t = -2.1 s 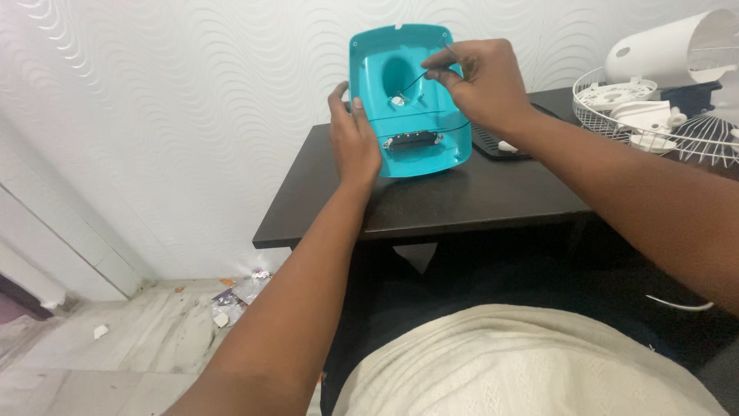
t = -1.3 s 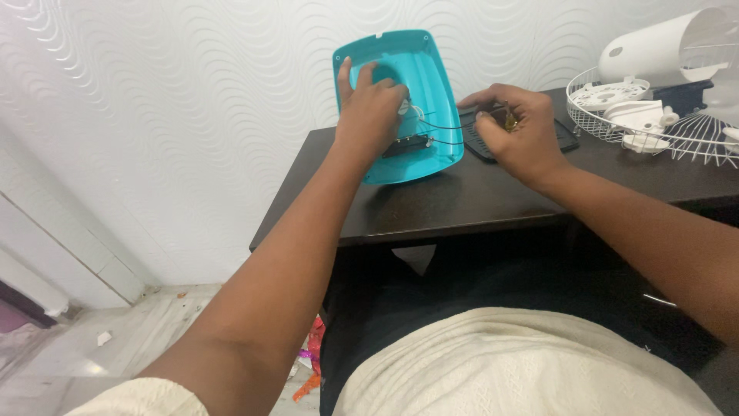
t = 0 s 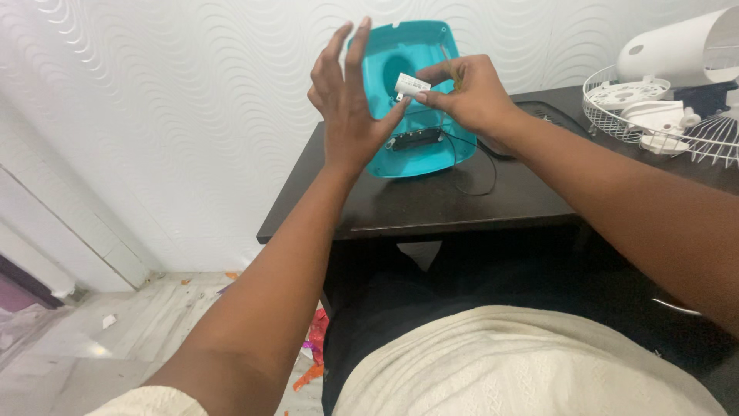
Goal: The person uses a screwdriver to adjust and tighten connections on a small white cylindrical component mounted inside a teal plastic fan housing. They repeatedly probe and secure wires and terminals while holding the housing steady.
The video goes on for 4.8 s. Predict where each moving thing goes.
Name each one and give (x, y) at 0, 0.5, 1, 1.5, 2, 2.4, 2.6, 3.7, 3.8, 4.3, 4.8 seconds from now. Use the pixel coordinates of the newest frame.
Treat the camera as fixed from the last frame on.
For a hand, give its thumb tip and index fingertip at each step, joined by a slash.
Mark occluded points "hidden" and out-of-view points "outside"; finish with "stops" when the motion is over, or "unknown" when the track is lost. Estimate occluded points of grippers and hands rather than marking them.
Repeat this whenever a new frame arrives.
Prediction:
white cylindrical capacitor: (412, 87) (410, 87) (409, 99) (414, 112) (416, 110) (413, 106) stops
small yellow-handled screwdriver: (456, 74) (450, 97) (441, 111) (438, 121) (444, 116) (439, 114) stops
left hand: (410, 106)/(365, 36) (396, 118)/(381, 95) (393, 113)/(389, 107) (390, 120)/(383, 106) (389, 116)/(386, 101) (393, 119)/(389, 100) (393, 117)/(388, 96) (393, 112)/(387, 105) stops
right hand: (418, 98)/(419, 78) (415, 102)/(420, 83) (407, 118)/(420, 78) (399, 133)/(416, 98) (402, 130)/(424, 99) (400, 127)/(415, 90) (399, 127)/(413, 90) (399, 125)/(412, 87) (398, 125)/(410, 86) (397, 125)/(409, 83) (397, 125)/(408, 80)

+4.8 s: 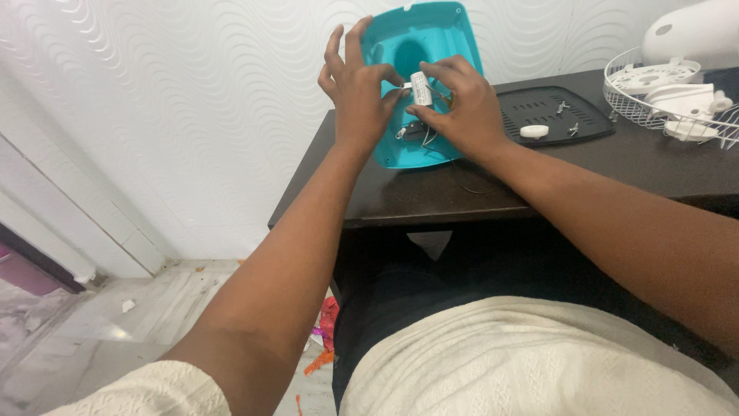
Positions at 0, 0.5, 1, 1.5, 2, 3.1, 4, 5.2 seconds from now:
white cylindrical capacitor: (420, 89) (421, 91) (422, 89) (421, 89) (421, 90) (422, 98) (426, 100) (423, 105)
small yellow-handled screwdriver: (447, 98) (582, 53) (601, 75) (586, 92) (579, 99) (438, 46) (416, 79) (430, 62)
small metal screw: hidden (575, 128) (575, 128) (575, 128) (573, 118) (409, 83) hidden (408, 88)
right hand: (407, 113)/(420, 64) (560, 80)/(559, 75) (605, 87)/(591, 85) (592, 122)/(579, 114) (577, 119)/(574, 114) (416, 84)/(415, 69) (417, 95)/(417, 85) (415, 90)/(414, 79)

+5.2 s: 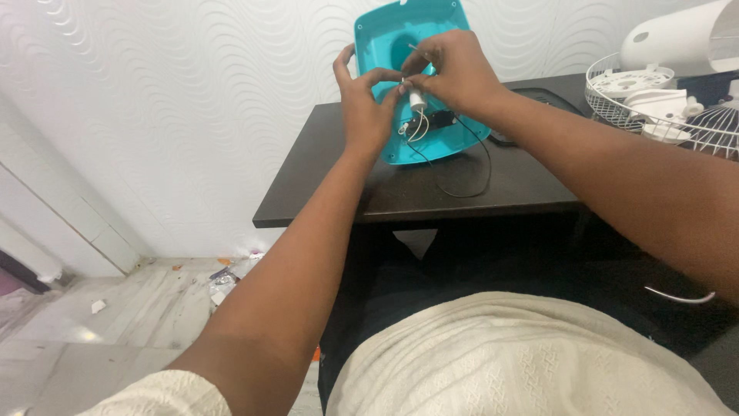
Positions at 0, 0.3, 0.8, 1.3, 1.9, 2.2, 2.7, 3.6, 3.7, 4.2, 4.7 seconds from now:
white cylindrical capacitor: (417, 98) (421, 101) (421, 104) (423, 87) (433, 75) (438, 75) (432, 81) (431, 87) stops
small yellow-handled screwdriver: (425, 55) (440, 65) (454, 96) (459, 101) (464, 93) (466, 93) (463, 94) (458, 97) stops
small metal screw: (403, 81) (408, 83) (413, 87) (410, 80) (417, 74) (421, 71) (414, 78) hidden hidden hidden hidden
left hand: (404, 88)/(401, 79) (410, 90)/(406, 81) (414, 96)/(412, 90) (408, 92)/(405, 90) (403, 89)/(398, 71) (398, 78)/(396, 69) (416, 86)/(405, 83) (417, 88)/(399, 92) (416, 87)/(399, 92) (413, 87)/(398, 94) (412, 88)/(402, 74)
right hand: (410, 83)/(409, 72) (414, 84)/(416, 74) (417, 99)/(419, 90) (425, 101)/(434, 63) (428, 91)/(432, 56) (431, 88)/(439, 60) (424, 99)/(429, 61) (417, 109)/(435, 72) (416, 107)/(433, 71) (415, 106)/(430, 71) (414, 105)/(426, 71)

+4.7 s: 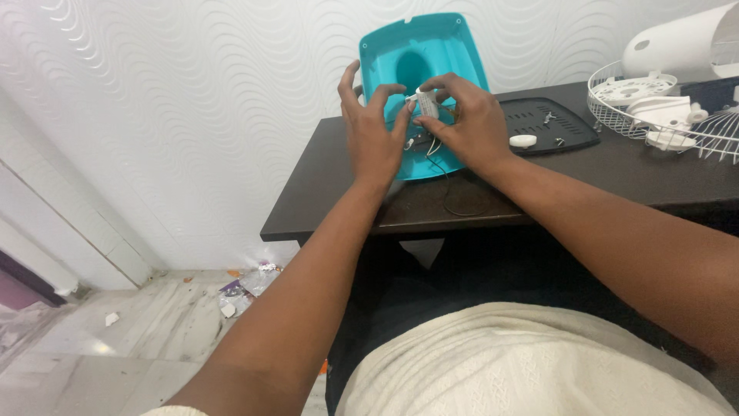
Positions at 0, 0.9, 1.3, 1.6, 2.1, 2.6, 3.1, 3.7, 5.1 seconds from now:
white cylindrical capacitor: (427, 103) (424, 100) (422, 100) (426, 101) (433, 105) (444, 110) stops
small yellow-handled screwdriver: (453, 111) (448, 109) (448, 109) (450, 108) (449, 109) (455, 157) (447, 165) (452, 162) (457, 96)
left hand: (412, 104)/(402, 91) (404, 101)/(399, 97) (404, 104)/(401, 97) (404, 106)/(400, 98) (397, 110)/(396, 90) (392, 108)/(396, 92) (396, 108)/(394, 91) (396, 109)/(395, 92) (395, 116)/(399, 96)
right hand: (415, 120)/(426, 87) (414, 118)/(418, 78) (412, 118)/(417, 78) (417, 114)/(422, 78) (432, 120)/(445, 102) (436, 173)/(444, 157) (435, 183)/(439, 171) (440, 181)/(447, 171) (439, 126)/(465, 115)

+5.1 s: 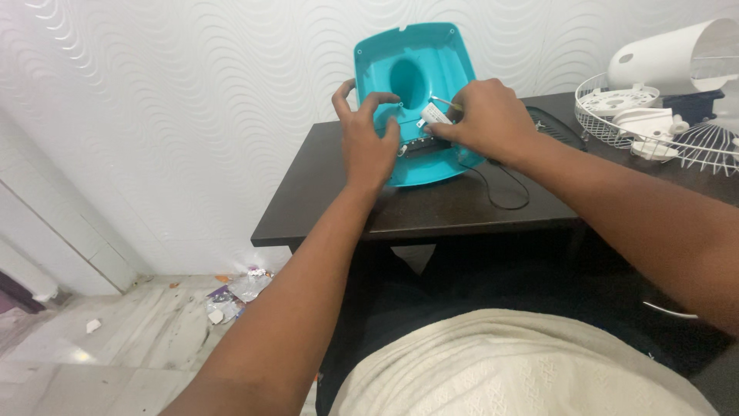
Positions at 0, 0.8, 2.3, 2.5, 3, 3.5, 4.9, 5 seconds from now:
white cylindrical capacitor: (435, 117) (422, 99) (419, 121) (419, 122) (424, 118) (416, 102) (430, 106) (428, 108)
small yellow-handled screwdriver: (451, 105) (443, 88) (437, 70) (435, 73) (434, 73) (444, 94) (454, 125) (455, 126)
small metal screw: hidden hidden (406, 102) (407, 104) (400, 99) (393, 94) (409, 101) (407, 103)
left hand: (391, 124)/(394, 104) (402, 113)/(395, 106) (406, 110)/(404, 100) (408, 111)/(406, 103) (409, 107)/(404, 100) (398, 99)/(394, 97) (405, 113)/(405, 101) (408, 114)/(407, 98)
right hand: (433, 135)/(459, 124) (407, 116)/(444, 114) (415, 105)/(417, 93) (417, 108)/(418, 96) (410, 106)/(417, 94) (410, 117)/(403, 95) (419, 132)/(418, 102) (420, 135)/(416, 103)

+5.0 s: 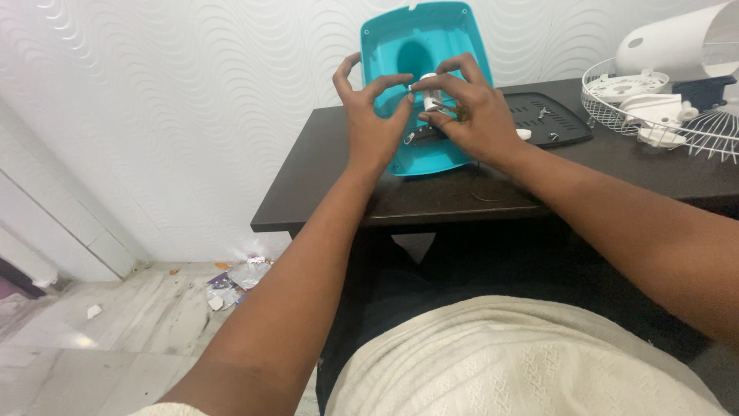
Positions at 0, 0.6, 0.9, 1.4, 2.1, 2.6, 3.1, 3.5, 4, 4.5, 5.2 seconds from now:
left hand: (411, 98)/(410, 82) (409, 96)/(409, 85) (411, 98)/(408, 88) (409, 96)/(407, 90) (409, 97)/(404, 88) (412, 97)/(394, 87) (404, 104)/(405, 83) (405, 103)/(406, 79) (405, 104)/(407, 81) (412, 97)/(413, 83) (409, 94)/(407, 87)

